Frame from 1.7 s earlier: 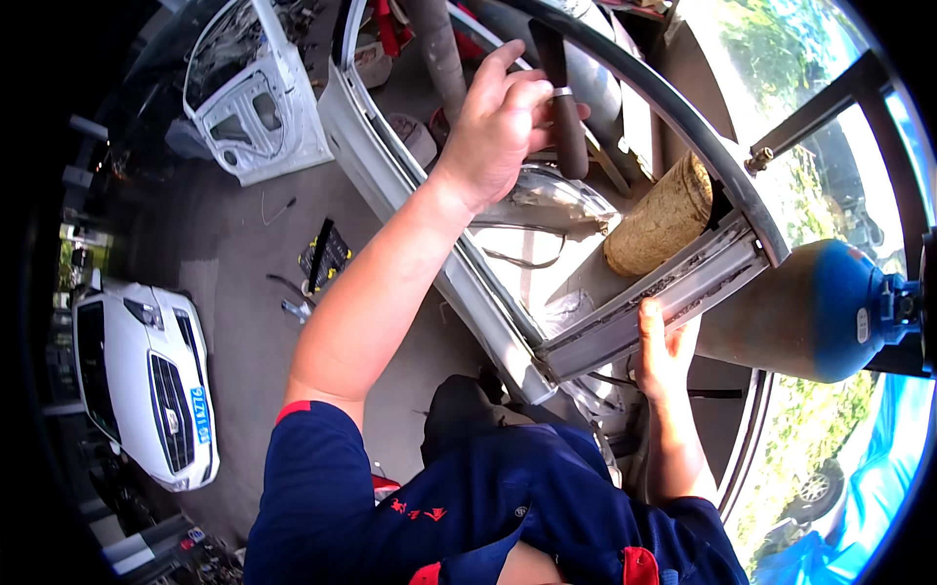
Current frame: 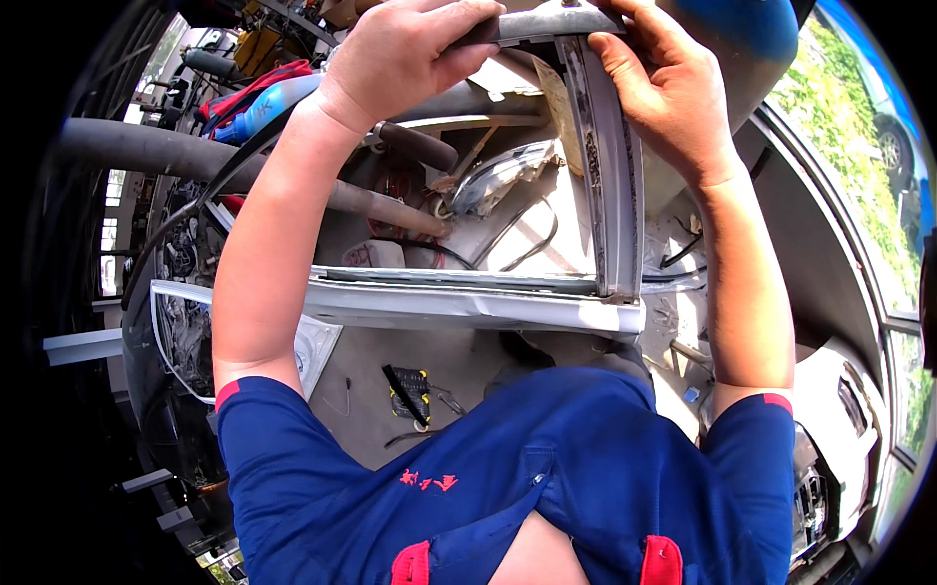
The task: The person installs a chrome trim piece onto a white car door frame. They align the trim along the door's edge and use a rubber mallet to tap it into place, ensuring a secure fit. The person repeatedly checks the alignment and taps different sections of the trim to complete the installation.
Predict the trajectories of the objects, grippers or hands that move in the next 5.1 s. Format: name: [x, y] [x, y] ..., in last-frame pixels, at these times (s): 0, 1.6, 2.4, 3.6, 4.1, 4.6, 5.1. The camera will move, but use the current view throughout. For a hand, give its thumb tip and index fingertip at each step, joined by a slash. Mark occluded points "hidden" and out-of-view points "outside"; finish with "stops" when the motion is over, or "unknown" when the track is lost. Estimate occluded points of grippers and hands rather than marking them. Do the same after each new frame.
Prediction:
putty knife with dark brown handle: [384, 135] [372, 147] [460, 217] [598, 97] [582, 94] [582, 69] [579, 59]
left hand: [481, 40]/[501, 7] [466, 33]/[485, 1] [468, 29]/outside [461, 41]/[468, 11] [461, 50]/[476, 18] [444, 56]/[474, 10] [449, 45]/[474, 9]
right hand: [597, 40]/outside [376, 172]/[387, 167] [467, 234]/[468, 222] [609, 124]/[593, 91] [601, 128]/[587, 88] [612, 98]/[594, 69] [611, 85]/[592, 59]

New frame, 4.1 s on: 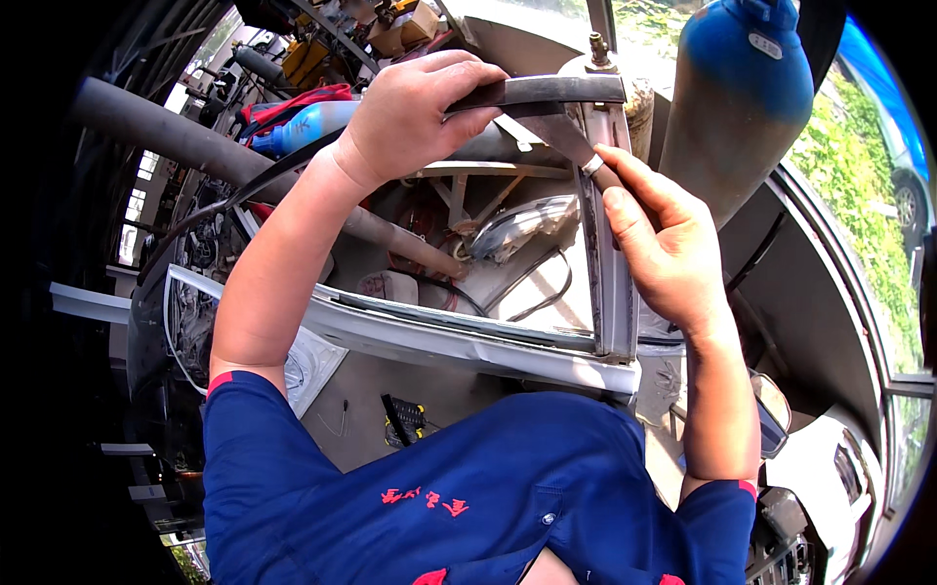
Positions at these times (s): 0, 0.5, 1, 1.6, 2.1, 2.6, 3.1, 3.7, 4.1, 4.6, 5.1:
putty knife with dark brown handle: [590, 164] [602, 142] [604, 133] [614, 120] [571, 124] [567, 129] [558, 126] [540, 128] [533, 133] [540, 126] [532, 134]
left hand: [485, 106]/[502, 76] [469, 110]/[501, 66] [475, 101]/[502, 65] [378, 115]/[372, 156] [382, 114]/[374, 154] [383, 116]/[384, 150] [384, 117]/[382, 153] [381, 116]/[384, 150] [378, 118]/[374, 152] [384, 118]/[381, 153] [384, 114]/[383, 147]
right hand: [607, 197]/[599, 155] [622, 167]/[609, 136] [622, 154]/[608, 125] [626, 126]/[635, 119] [580, 127]/[588, 118] [573, 133]/[580, 127] [564, 130]/[570, 125] [547, 133]/[554, 128] [539, 140]/[547, 134] [546, 129]/[553, 122] [539, 139]/[547, 134]

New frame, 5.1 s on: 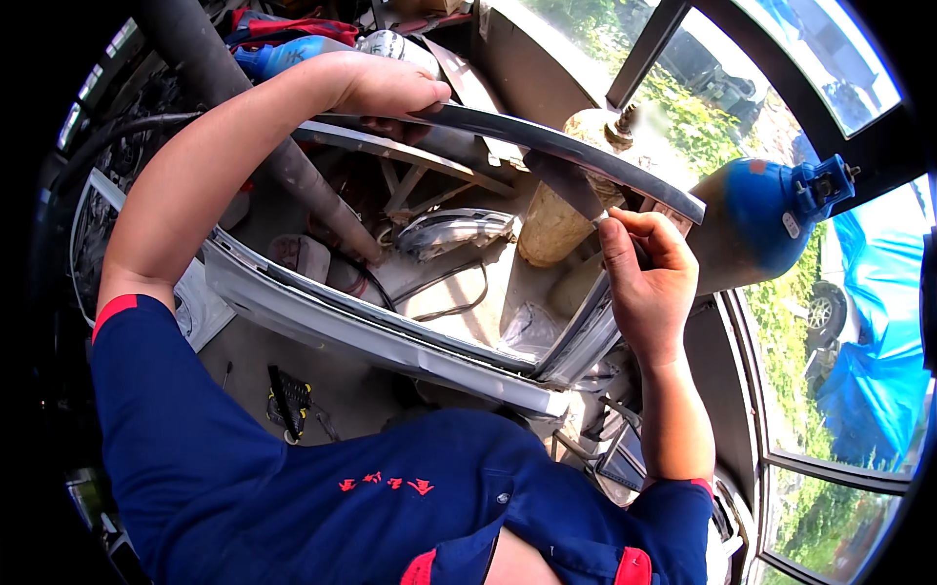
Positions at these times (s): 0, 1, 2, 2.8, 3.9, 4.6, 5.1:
putty knife with dark brown handle: [599, 215] [571, 195] [547, 190] [531, 183] [463, 188] [468, 150] [459, 145]
left hand: [431, 99]/[411, 133] [434, 101]/[414, 136] [438, 106]/[422, 140] [552, 197]/[568, 194] [477, 205]/[458, 172] [525, 158]/[466, 149] [525, 138]/[504, 144]
right hand: [607, 225]/[610, 220] [579, 205]/[585, 197] [555, 198]/[558, 193] [643, 245]/[658, 231] [606, 191]/[585, 184] [619, 207]/[594, 196] [614, 200]/[589, 188]

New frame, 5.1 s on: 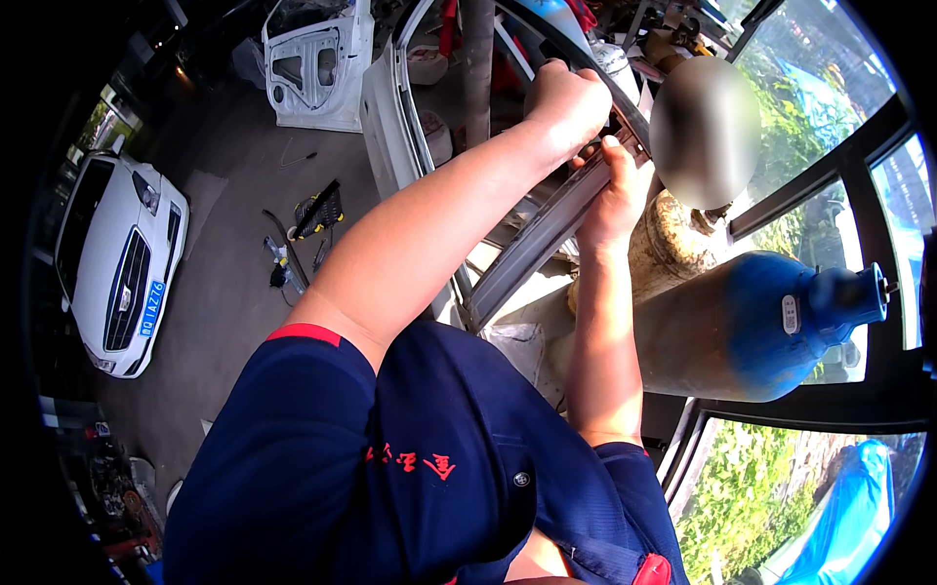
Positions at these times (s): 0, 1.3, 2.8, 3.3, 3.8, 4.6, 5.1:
putty knife with dark brown handle: [548, 53] [541, 44] [545, 48] [555, 95] [577, 105] [584, 109] [568, 106]
left hand: [588, 73]/[581, 83] [580, 70]/[567, 76] [568, 76]/[546, 56] [543, 97]/[542, 69] [531, 296]/[544, 317] [505, 308]/[527, 315] [509, 310]/[514, 317]
right hand: [616, 137]/[608, 128] [614, 134]/[604, 130] [615, 144]/[606, 145] [622, 236]/[674, 226] [571, 124]/[588, 123] [586, 113]/[588, 113] [564, 110]/[568, 112]

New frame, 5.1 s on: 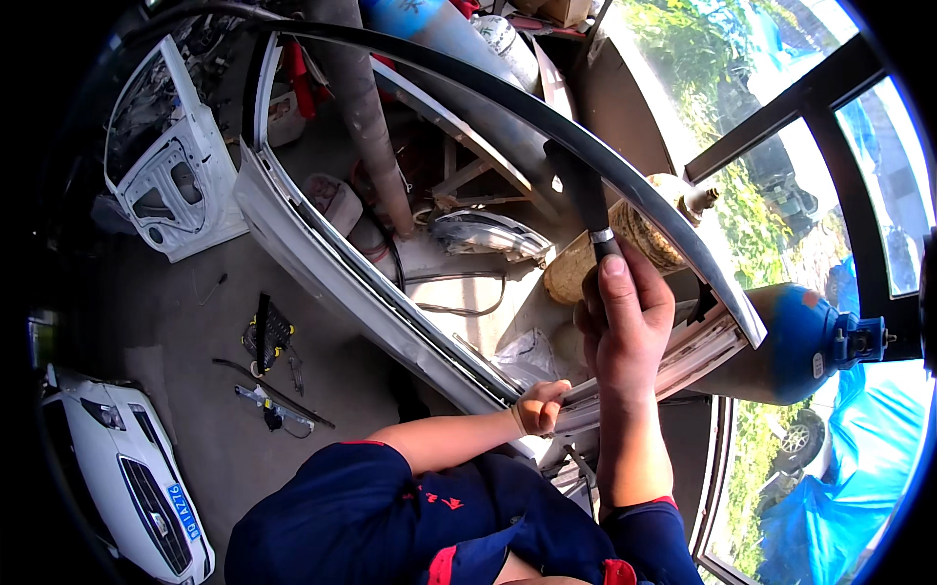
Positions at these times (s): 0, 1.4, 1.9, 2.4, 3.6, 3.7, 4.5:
putty knife with dark brown handle: [602, 235] [617, 211] [589, 196] [623, 196] [603, 194] [593, 191] [580, 176]
left hand: [565, 406]/[562, 398] [567, 398]/[571, 389] [569, 387]/[571, 384] [574, 392]/[574, 387] [574, 388]/[576, 384] [574, 386]/[576, 383] [578, 380]/[580, 376]
right hand: [610, 257]/[596, 235] [637, 223]/[623, 225] [608, 213]/[595, 220] [647, 207]/[623, 199] [626, 203]/[608, 205] [616, 201]/[600, 205] [612, 188]/[595, 191]

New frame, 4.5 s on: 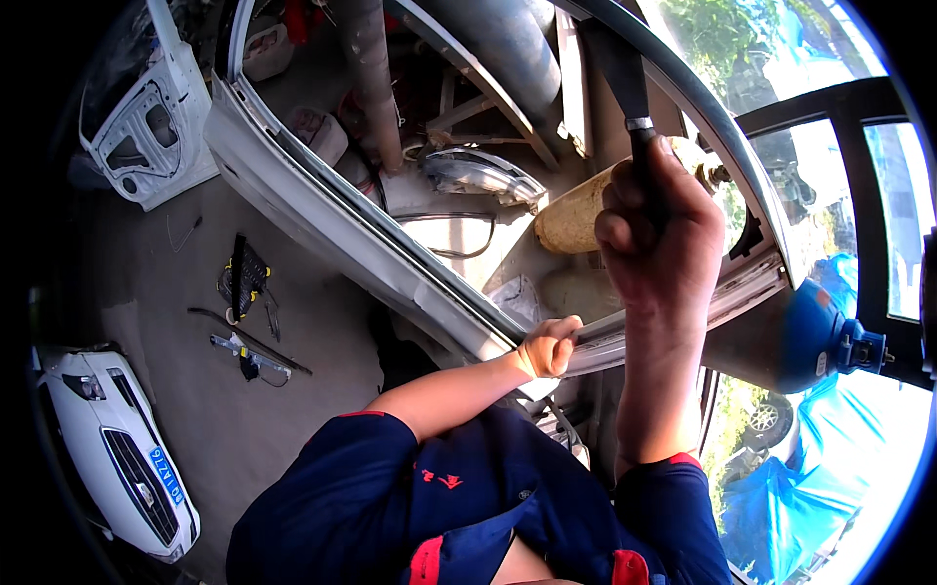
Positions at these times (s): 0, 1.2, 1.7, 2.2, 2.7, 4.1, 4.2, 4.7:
putty knife with dark brown handle: [638, 124] [658, 121] [677, 124] [681, 195] [630, 130] [626, 136] [652, 135] [630, 133]
left hand: [578, 341]/[579, 337] [575, 347]/[576, 342] [580, 345]/[583, 341] [480, 285]/[486, 264] [438, 303]/[448, 277] [459, 312]/[476, 291] [462, 313]/[477, 291] [470, 312]/[479, 292]
right hand: [673, 146]/[654, 145] [684, 138]/[660, 130] [706, 149]/[672, 131] [725, 171]/[689, 143] [652, 158]/[633, 131] [664, 159]/[634, 140] [679, 158]/[651, 137] [672, 149]/[639, 129]

